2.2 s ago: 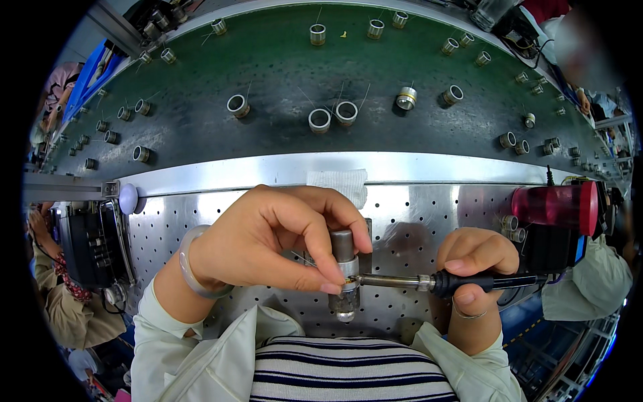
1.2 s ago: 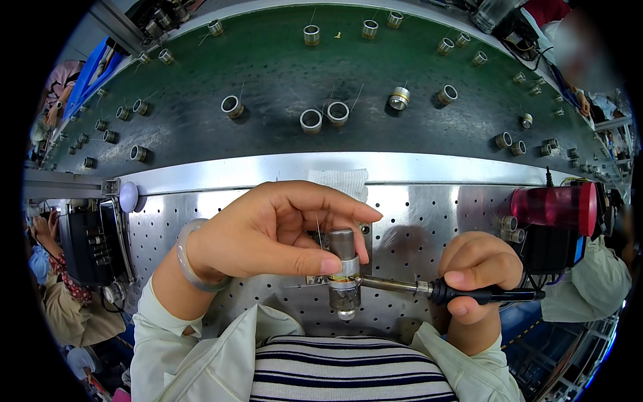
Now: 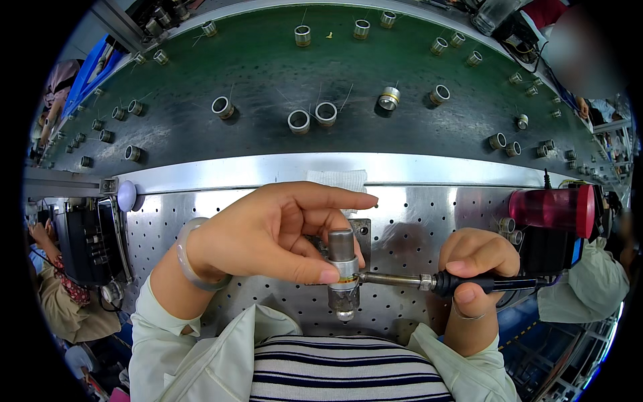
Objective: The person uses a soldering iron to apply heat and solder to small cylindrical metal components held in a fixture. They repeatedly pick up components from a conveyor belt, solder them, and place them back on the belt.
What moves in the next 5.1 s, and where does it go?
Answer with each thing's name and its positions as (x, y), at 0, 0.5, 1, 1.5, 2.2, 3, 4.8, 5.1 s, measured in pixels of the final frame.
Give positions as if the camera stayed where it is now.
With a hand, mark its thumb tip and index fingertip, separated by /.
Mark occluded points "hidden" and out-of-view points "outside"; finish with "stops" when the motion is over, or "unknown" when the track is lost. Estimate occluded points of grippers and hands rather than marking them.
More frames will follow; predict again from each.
black-handled soldering iron: (445, 283) (443, 286) (446, 287) (468, 275) (478, 256) (474, 259) (457, 282) (455, 283)
metal cylinder with wire leads: (344, 271) (345, 271) (347, 270) (344, 270) (223, 164) (156, 90) stops
metal cylinder with wire leads: (298, 122) (298, 122) (298, 122) (298, 122) (298, 122) (361, 224) (384, 264) (384, 263)
right hand: (446, 294)/(455, 266) (441, 299)/(453, 272) (443, 302)/(455, 273) (479, 282)/(479, 253) (495, 256)/(489, 239) (485, 257)/(485, 243) (454, 294)/(466, 269) (451, 296)/(465, 272)

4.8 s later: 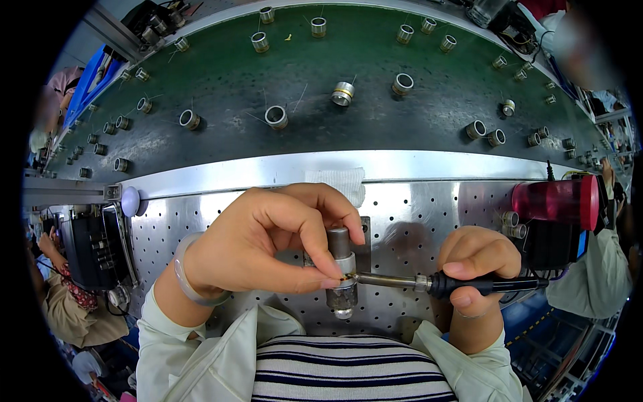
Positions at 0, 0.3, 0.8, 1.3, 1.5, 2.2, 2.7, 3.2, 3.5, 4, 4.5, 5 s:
black-handled soldering iron: (441, 284) (439, 285) (439, 290) (449, 283) (447, 284) (447, 283) (459, 274) (460, 271) (449, 280) (452, 277) (458, 273) (452, 278)
metal cylinder with wire leads: (344, 267) (344, 267) (343, 269) (346, 268) (347, 267) (349, 266) (350, 266) (353, 265) (353, 265) (357, 264) stops
left hand: (333, 290)/(327, 275) (330, 285)/(342, 261) (340, 284)/(373, 213) (340, 279)/(372, 210) (342, 282)/(372, 207) (344, 280)/(374, 205) (330, 266)/(372, 201) (341, 276)/(367, 214) (345, 269)/(368, 232) (346, 273)/(376, 218) (346, 270)/(377, 206) (349, 269)/(381, 201)
right hand: (438, 297)/(451, 270) (436, 299)/(450, 274) (434, 303)/(449, 279) (446, 296)/(460, 271) (445, 297)/(459, 273) (446, 298)/(458, 271) (461, 284)/(470, 252) (461, 280)/(469, 252) (450, 290)/(459, 263) (453, 288)/(460, 261) (458, 280)/(466, 254) (450, 291)/(461, 264)

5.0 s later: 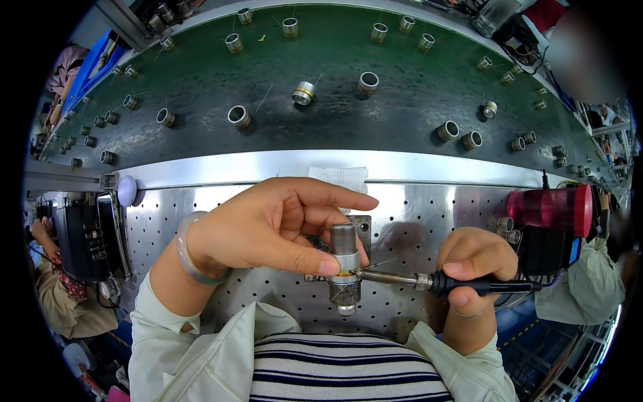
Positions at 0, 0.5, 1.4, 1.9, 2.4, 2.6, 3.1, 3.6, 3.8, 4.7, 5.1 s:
black-handled soldering iron: (441, 283) (440, 288) (444, 201) (421, 208) (460, 197) (468, 203) (556, 224) (568, 234) (551, 227) (493, 232) (496, 254)
metal cylinder with wire leads: (346, 265) (348, 265) (357, 262) (360, 263) (366, 262) (365, 263) (416, 164) hidden hidden hidden hidden
metal cylinder with wire leads: (303, 93) (303, 93) (303, 93) (303, 93) (303, 93) (303, 93) (303, 93) (303, 93) (303, 93) (359, 213) (386, 264)
left hand: (335, 271)/(371, 202) (344, 273)/(370, 198) (350, 273)/(381, 199) (348, 275)/(381, 200) (361, 272)/(387, 197) (362, 274)/(391, 196) (412, 184)/(429, 149) (476, 219)/(493, 186) (403, 148)/(413, 132) (348, 207)/(364, 186) (377, 259)/(386, 230)
right hand: (438, 296)/(451, 270) (437, 303)/(450, 275) (398, 268)/(415, 220) (384, 256)/(392, 234) (409, 249)/(422, 226) (428, 244)/(446, 219) (533, 277)/(547, 220) (561, 287)/(573, 214) (563, 288)/(558, 198) (516, 241)/(497, 216) (519, 246)/(503, 238)

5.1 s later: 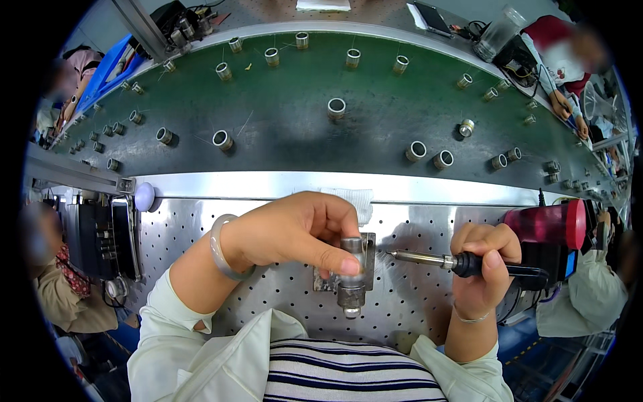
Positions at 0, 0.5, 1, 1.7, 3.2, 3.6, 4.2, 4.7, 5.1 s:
black-handled soldering iron: (466, 264) (461, 274) (445, 292) (447, 293) (450, 294) (451, 294) (454, 290) (469, 280) (472, 270)
metal cylinder with wire leads: (351, 267) (354, 275) (356, 271) (361, 272) (366, 271) (368, 272) (371, 272) (374, 271) (368, 272)
left hand: (346, 264)/(360, 241) (351, 269)/(381, 226) (354, 278)/(371, 249) (349, 290)/(350, 275) (360, 272)/(394, 226) (366, 281)/(396, 220) (366, 282)/(397, 219) (365, 274)/(395, 215) (363, 273)/(392, 222)
right hand: (489, 255)/(475, 249) (481, 282)/(469, 258) (446, 300)/(454, 275) (447, 306)/(457, 276) (445, 317)/(458, 283) (443, 313)/(458, 282) (446, 313)/(461, 280) (472, 296)/(479, 263) (479, 277)/(481, 253)

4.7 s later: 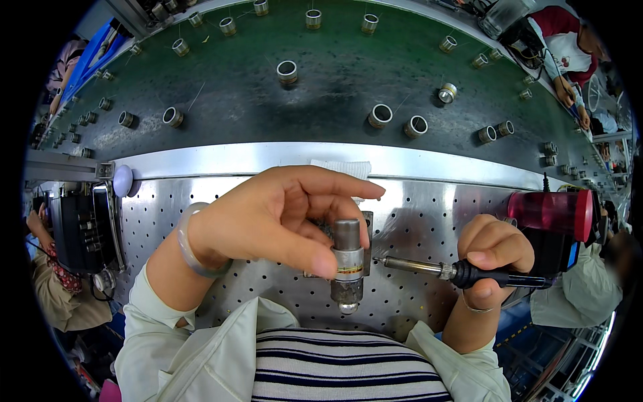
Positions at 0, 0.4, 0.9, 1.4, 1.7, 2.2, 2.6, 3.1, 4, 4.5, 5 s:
black-handled soldering iron: (463, 274) (466, 263) (459, 208) (429, 184) (421, 199) (445, 196) (430, 187) (449, 206) (439, 299) stops
metal cylinder with wire leads: (348, 263) (342, 263) (552, 274) hidden hidden hidden hidden hidden hidden hidden hidden
metal cylinder with wire leads: (287, 72) (287, 72) (287, 72) (287, 72) (287, 72) (287, 72) (287, 72) (308, 173) (317, 275) (321, 272) (324, 270)
left hand: (336, 267)/(377, 193) (335, 265)/(373, 202) (547, 287)/(565, 244) (549, 281)/(549, 279) (542, 268)/(541, 259) (530, 370)/(537, 357) (214, 85)/(204, 46) (302, 167)/(313, 143) (316, 279)/(340, 242) (319, 290)/(324, 272) (319, 293)/(322, 278)
right hand: (466, 294)/(476, 256) (475, 272)/(479, 243) (448, 195)/(446, 191) (427, 171)/(421, 175) (410, 190)/(408, 190) (434, 187)/(433, 193) (440, 181)/(438, 187) (458, 198)/(456, 197) (437, 313)/(452, 283) (431, 316)/(447, 284) (428, 323)/(448, 287)

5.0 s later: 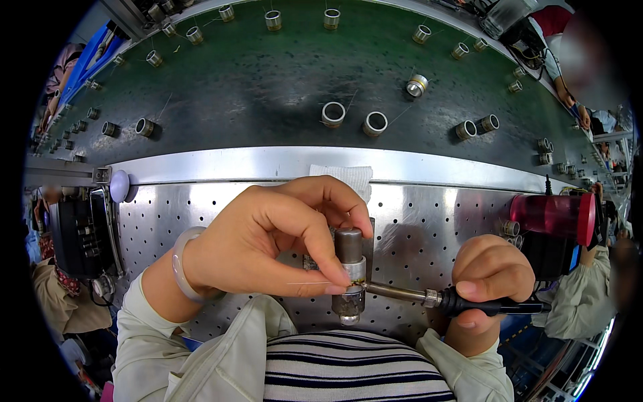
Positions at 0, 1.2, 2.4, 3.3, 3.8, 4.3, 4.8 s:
black-handled soldering iron: (452, 300) (474, 293) (466, 290) (475, 292) (482, 284) (507, 249) (493, 241)
metal cylinder with wire leads: (351, 274) (359, 272) (367, 270) (374, 269) (380, 266) (282, 86) (164, 73)
left hand: (334, 299)/(339, 283) (346, 281)/(382, 192) (352, 276)/(384, 196) (370, 280)/(385, 195) (376, 277)/(390, 195) (275, 104)/(277, 48) (282, 123)/(292, 75)
right hand: (443, 324)/(462, 287) (470, 314)/(483, 279) (461, 312)/(475, 277) (465, 322)/(481, 281) (482, 307)/(493, 270) (523, 256)/(516, 237) (511, 244)/(502, 230)

